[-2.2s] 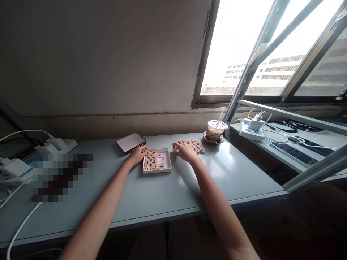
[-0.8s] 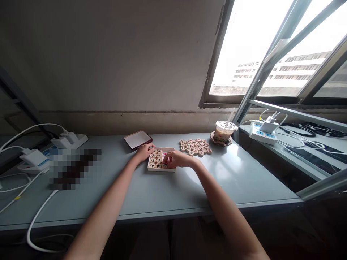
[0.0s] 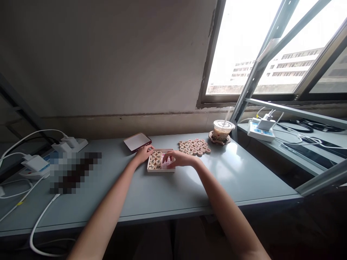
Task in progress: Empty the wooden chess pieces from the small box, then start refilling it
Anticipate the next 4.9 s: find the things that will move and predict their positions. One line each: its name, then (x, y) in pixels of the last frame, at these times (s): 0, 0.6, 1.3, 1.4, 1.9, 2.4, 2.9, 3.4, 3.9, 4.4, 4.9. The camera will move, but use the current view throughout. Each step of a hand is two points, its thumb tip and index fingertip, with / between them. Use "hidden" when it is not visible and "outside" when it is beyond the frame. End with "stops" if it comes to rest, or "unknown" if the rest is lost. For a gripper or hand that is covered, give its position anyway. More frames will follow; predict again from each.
small white cardboard box: (161, 161) (163, 168) (163, 167) stops
round wooden chess piece: (158, 154) (160, 158) (172, 146) (177, 146) hidden hidden hidden hidden hidden hidden hidden
round wooden chess piece: (158, 157) (158, 157) (158, 157) (158, 157) (158, 157) (153, 162) (162, 154) hidden hidden hidden hidden
round wooden chess piece: (158, 162) (158, 162) (158, 162) (158, 162) (158, 162) (158, 162) (158, 162) (162, 155) (177, 151) hidden hidden
round wooden chess piece: (157, 167) (157, 167) (157, 167) (157, 167) (157, 167) (157, 167) (157, 167) (157, 167) (157, 167) (155, 168) (178, 153)
right hand: (168, 166)/(164, 164) (163, 160)/(160, 153) (171, 146)/(172, 144) (177, 145)/(176, 144) (173, 147)/(173, 147) (161, 160)/(160, 157) (169, 156)/(164, 156) (164, 159)/(164, 155) (179, 151)/(176, 150) (159, 174)/(154, 172) (180, 157)/(177, 155)

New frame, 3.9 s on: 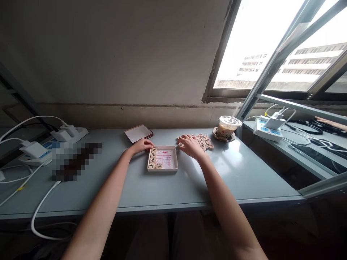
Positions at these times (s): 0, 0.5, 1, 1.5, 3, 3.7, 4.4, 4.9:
small white cardboard box: (163, 159) (161, 159) (162, 159) (162, 161) (159, 164) (159, 164) (158, 166) (156, 167)
round wooden chess piece: (159, 166) (158, 162) (182, 147) hidden hidden hidden hidden hidden
round wooden chess piece: (152, 160) (152, 160) (152, 160) (152, 160) (152, 160) (150, 161) (172, 144) hidden
round wooden chess piece: (152, 165) (152, 165) (152, 165) (152, 165) (152, 165) (152, 165) (152, 165) (154, 156)
right hand: (181, 145)/(178, 144) (160, 167)/(155, 164) (182, 151)/(179, 149) (162, 156)/(156, 149) (154, 160)/(152, 155) (153, 170)/(147, 164) (169, 148)/(166, 145) (157, 160)/(157, 155)

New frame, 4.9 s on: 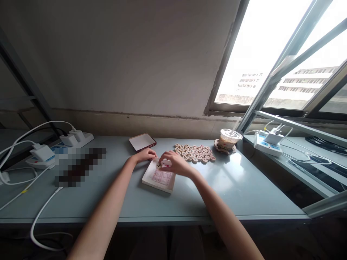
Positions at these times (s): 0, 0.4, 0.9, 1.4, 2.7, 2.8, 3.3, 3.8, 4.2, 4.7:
small white cardboard box: (159, 176) (154, 177) (156, 175) (153, 169) (156, 172) (158, 173) (159, 174) stops
folded red-printed chessboard sheet: (162, 176) (162, 176) (158, 178) (175, 171) (182, 184) (181, 189) (162, 175) (160, 177) stops
round wooden chess piece: (159, 165) (180, 154) hidden hidden hidden hidden hidden hidden hidden hidden
left hand: (155, 158)/(156, 161) (155, 159)/(156, 162) (154, 158)/(158, 159) (149, 154)/(151, 156) (160, 160)/(158, 159) (161, 161)/(159, 160) (162, 157)/(161, 158) (159, 158)/(162, 149) (158, 162)/(163, 154) (157, 166)/(163, 156)
right hand: (160, 170)/(160, 164) (177, 158)/(175, 155) (161, 176)/(153, 172) (175, 166)/(180, 167) (184, 177)/(178, 169) (182, 180)/(177, 174) (165, 165)/(162, 161) (163, 170)/(159, 166) stops

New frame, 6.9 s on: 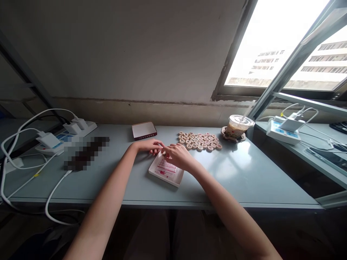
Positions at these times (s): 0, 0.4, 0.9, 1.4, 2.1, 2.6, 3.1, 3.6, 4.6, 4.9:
small white cardboard box: (167, 169) (167, 168) (167, 169) (167, 169) (167, 168) (168, 168) (168, 167) (168, 168) (169, 163) (169, 161)
round wooden chess piece: hidden hidden hidden hidden hidden (183, 145) (172, 149) (168, 153) (168, 151) (168, 149)
left hand: (165, 149)/(165, 150) (167, 156)/(167, 149) (165, 161)/(168, 150) (165, 160)/(168, 150) (166, 155)/(166, 151) (166, 154)/(165, 152) (168, 150)/(168, 152) (167, 151)/(167, 152) stops
right hand: (165, 156)/(163, 153) (171, 156)/(170, 158) (174, 162)/(169, 163) (174, 163)/(169, 163) (185, 146)/(184, 140) (183, 144)/(183, 142) (173, 151)/(173, 147) (170, 157)/(170, 152) (186, 144)/(188, 143) (183, 144)/(183, 143)

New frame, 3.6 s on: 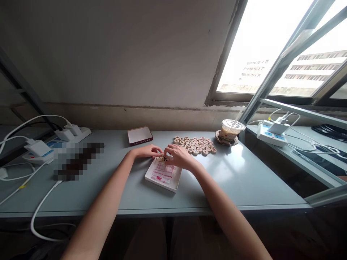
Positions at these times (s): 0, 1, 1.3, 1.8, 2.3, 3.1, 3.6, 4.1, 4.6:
small white cardboard box: (164, 173) (165, 168) (165, 166) (165, 167) (166, 167) (165, 166) (165, 166) (165, 166) (168, 160)
round wooden chess piece: hidden (186, 149) (183, 146) (167, 155) (170, 157) stops
left hand: (163, 156)/(164, 157) (165, 159)/(163, 155) (164, 158)/(163, 154) (164, 158)/(164, 155) (170, 157)/(168, 153) (171, 157)/(170, 153) (168, 154)/(169, 153) (164, 152)/(162, 153) (162, 148)/(158, 150)
right hand: (166, 162)/(166, 157) (181, 148)/(183, 147) (179, 148)/(179, 147) (169, 158)/(167, 158) (172, 152)/(171, 153) (175, 157)/(176, 154) (178, 152)/(177, 149) (188, 149)/(189, 146) (191, 156)/(189, 150)

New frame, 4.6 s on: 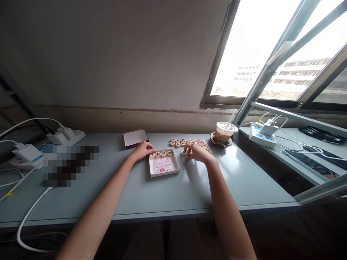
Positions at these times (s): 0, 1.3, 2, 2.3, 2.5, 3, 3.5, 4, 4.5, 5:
round wooden chess piece: (185, 153) (156, 161) stops
round wooden chess piece: hidden hidden hidden hidden hidden (179, 150) (167, 161) (168, 160) (168, 162) (165, 160)
left hand: (159, 150)/(154, 152) (161, 157)/(163, 153) (162, 157)/(164, 153) (163, 158)/(164, 153) (164, 161)/(165, 154) (163, 161)/(164, 154) (164, 161)/(165, 154) (164, 160)/(165, 154) (170, 160)/(168, 155) (167, 160)/(165, 154)
right hand: (187, 158)/(185, 153) (170, 155)/(171, 151) (166, 162)/(164, 158) (166, 160)/(167, 160) (176, 151)/(175, 149) (179, 149)/(177, 147) (169, 165)/(167, 160) (169, 163)/(168, 160) (179, 148)/(174, 141) (177, 148)/(177, 146)

